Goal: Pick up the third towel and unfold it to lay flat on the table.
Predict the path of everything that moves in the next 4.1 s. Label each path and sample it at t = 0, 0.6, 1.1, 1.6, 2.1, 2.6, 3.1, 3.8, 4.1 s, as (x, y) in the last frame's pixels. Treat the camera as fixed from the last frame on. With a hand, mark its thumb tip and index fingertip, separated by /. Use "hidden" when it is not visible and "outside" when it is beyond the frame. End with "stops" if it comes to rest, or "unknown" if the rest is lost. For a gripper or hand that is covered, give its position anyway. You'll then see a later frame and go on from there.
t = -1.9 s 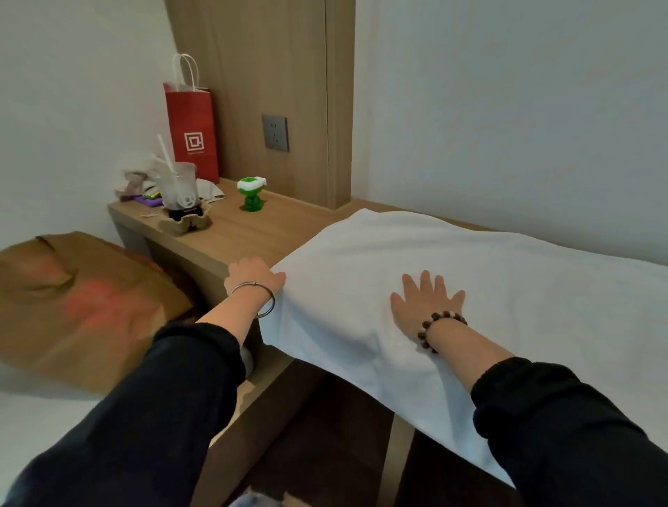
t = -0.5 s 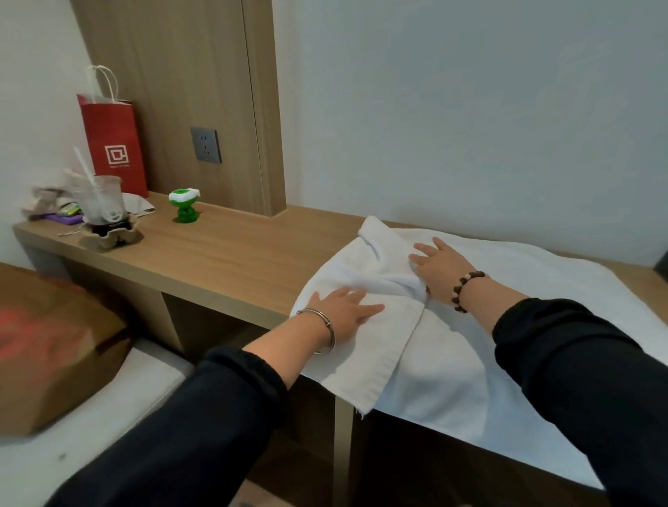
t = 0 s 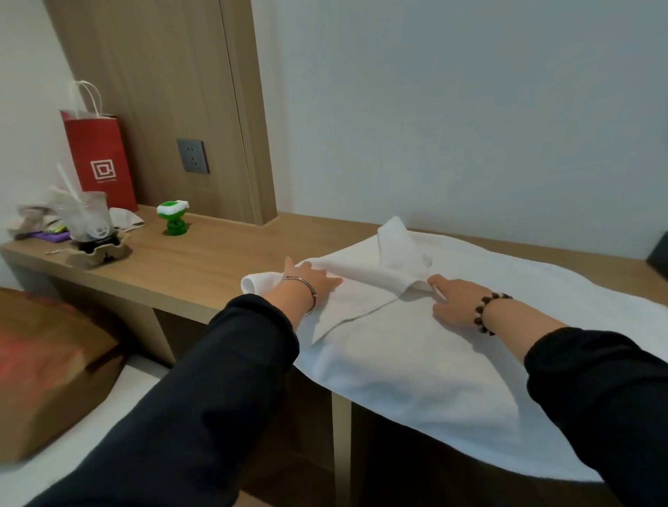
white towel: (438, 340) (430, 341) (407, 350) (417, 348) (414, 344) (418, 344) (416, 343) stops
left hand: (320, 290)/(337, 280) (384, 307)/(384, 285) (365, 306)/(385, 281) (393, 299)/(390, 275) (394, 297)/(388, 274) (394, 296)/(387, 273) (394, 295)/(386, 272) (391, 296)/(386, 277) (319, 276)/(324, 263)
right hand: (432, 304)/(431, 287) (428, 287)/(429, 280) (426, 302)/(441, 305) (510, 271)/(523, 262) (520, 293)/(533, 289) (550, 291)/(557, 309) (486, 267)/(486, 278) (463, 292)/(469, 277) (387, 279)/(391, 263)

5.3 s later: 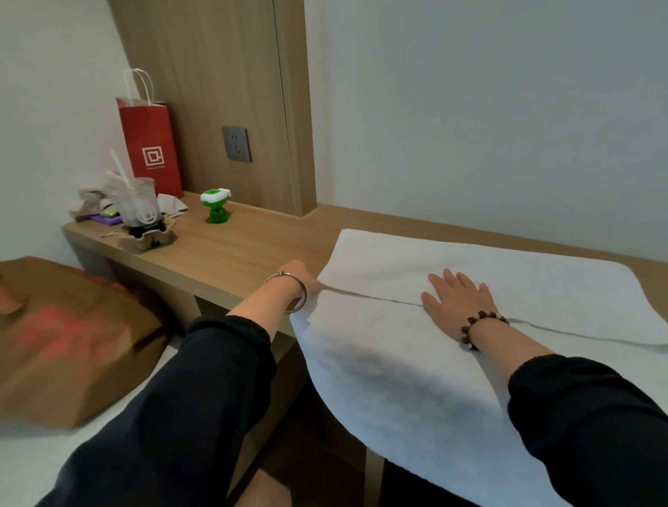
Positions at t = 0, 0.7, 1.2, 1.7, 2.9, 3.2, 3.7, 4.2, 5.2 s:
white towel: (454, 350) (464, 351) (451, 341) (441, 330) (469, 357) (466, 359) (465, 340) (465, 309) (462, 337)
left hand: (321, 286)/(307, 290) (383, 287)/(385, 265) (384, 282)/(374, 261) (344, 254)/(332, 249) (408, 272)/(404, 258) (446, 318)/(439, 283) (435, 285)/(422, 259) (406, 240)/(411, 237) (378, 323)/(379, 292)
right hand: (425, 292)/(430, 272) (430, 299)/(429, 285) (474, 268)/(493, 258) (413, 266)/(417, 252) (557, 282)/(575, 271) (481, 323)/(486, 291) (485, 286)/(493, 264) (531, 262)/(523, 256) (517, 342)/(520, 311)

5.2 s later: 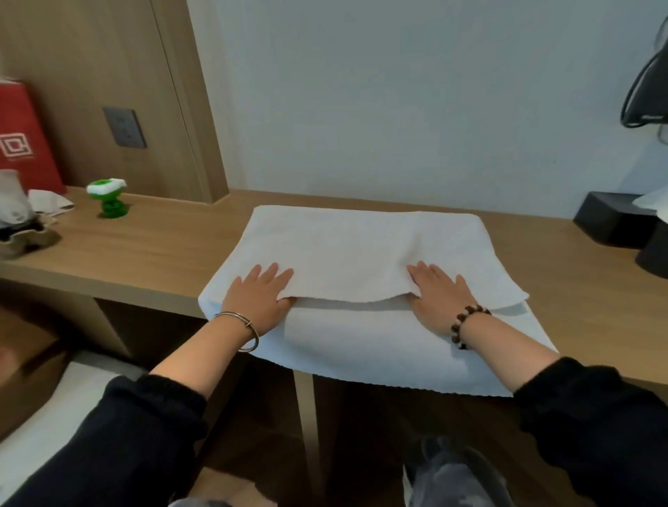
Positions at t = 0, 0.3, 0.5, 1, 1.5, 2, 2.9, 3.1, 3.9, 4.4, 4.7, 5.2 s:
white towel: (365, 293) (349, 272) (349, 253) (350, 246) (354, 256) (354, 255) (366, 246) (361, 245) (343, 246) (350, 245) (354, 248) (356, 248)
left hand: (291, 292)/(291, 265) (297, 263)/(286, 241) (302, 244)/(292, 227) (255, 216)/(279, 194) (267, 297)/(279, 274) (282, 303)/(289, 274) (209, 284)/(216, 268) (220, 285)/(223, 267) (231, 288)/(228, 262) (229, 287)/(240, 282) (227, 284)/(239, 281) (224, 289)/(212, 299)
right hand: (407, 288)/(409, 263) (390, 253)/(389, 234) (390, 237)/(387, 221) (432, 213)/(413, 191) (443, 291)/(426, 259) (436, 287)/(426, 273) (336, 286)/(306, 268) (294, 284)/(269, 268) (254, 282)/(253, 277) (299, 279)/(290, 282) (299, 278)/(296, 287) (308, 290)/(307, 293)

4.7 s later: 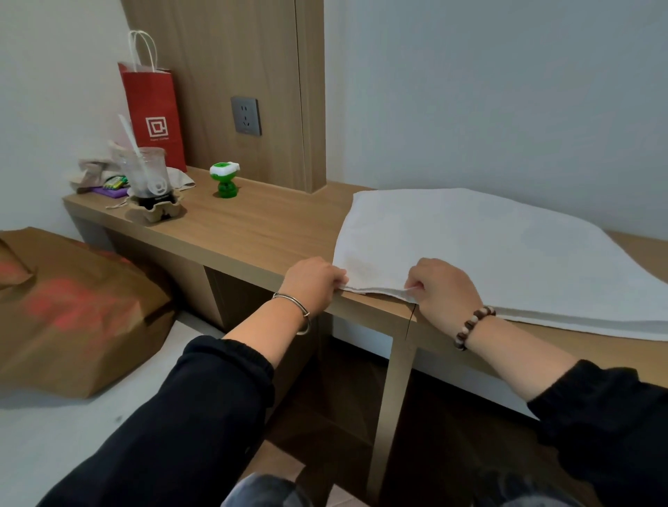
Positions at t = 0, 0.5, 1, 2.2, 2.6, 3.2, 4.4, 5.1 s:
white towel: (480, 257) (484, 258) (487, 256) (486, 255) (488, 257) (473, 254) (465, 254) (459, 253)
left hand: (337, 275)/(345, 273) (336, 279)/(322, 287) (403, 274)/(407, 255) (458, 297)/(452, 300) (454, 299)/(450, 301) (416, 292)/(409, 299) (472, 280)/(464, 290) (486, 289)/(487, 267)
right hand: (412, 280)/(408, 289) (422, 295)/(418, 297) (444, 294)/(430, 296) (499, 306)/(482, 307) (526, 314)/(522, 321) (522, 306)/(511, 308) (534, 314)/(517, 309) (585, 320)/(591, 342)

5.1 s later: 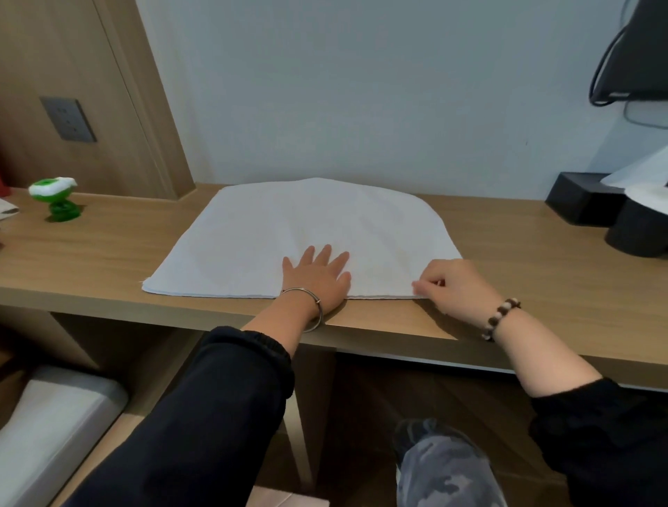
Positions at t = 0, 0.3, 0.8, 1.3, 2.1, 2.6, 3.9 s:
white towel: (313, 240) (312, 243) (307, 254) (309, 255) (314, 254) stops
left hand: (343, 269)/(346, 248) (315, 270)/(324, 257) (317, 269)/(313, 250) (348, 265)/(342, 243) stops
right hand: (417, 280)/(425, 297) (420, 268)/(429, 286) (424, 241)/(413, 238) (430, 242)/(431, 253) (449, 226)/(447, 223) (435, 216)/(433, 217) (449, 210)/(460, 219)

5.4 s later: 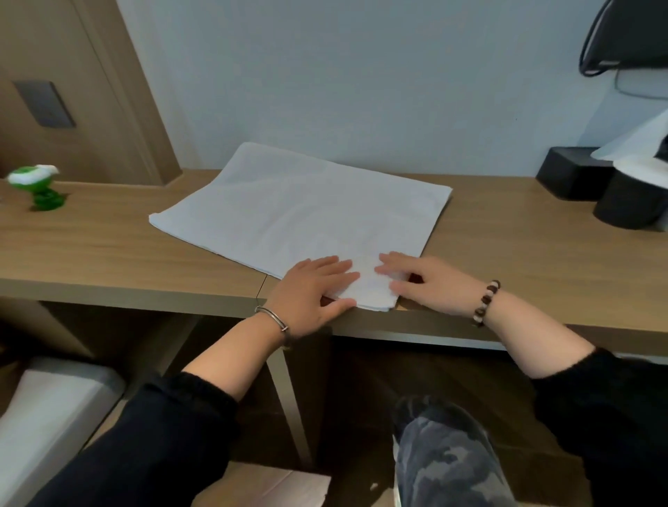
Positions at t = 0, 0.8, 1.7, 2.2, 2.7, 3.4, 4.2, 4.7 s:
white towel: (313, 217) (313, 218) (312, 217) (312, 218) (322, 226) (324, 224) (337, 237) (340, 240)
left hand: (354, 295)/(361, 267) (370, 289)/(376, 281) (356, 305)/(360, 304) (305, 297)/(320, 288) (354, 289)/(368, 278) (356, 244)/(355, 226) (320, 231)/(319, 218) (240, 226)/(228, 213)
right hand: (386, 282)/(369, 266) (385, 314)/(389, 306) (389, 304)/(392, 286) (398, 300)/(391, 298) (415, 273)/(419, 291) (385, 250)/(391, 229) (367, 230)/(371, 214) (369, 228)/(376, 212)

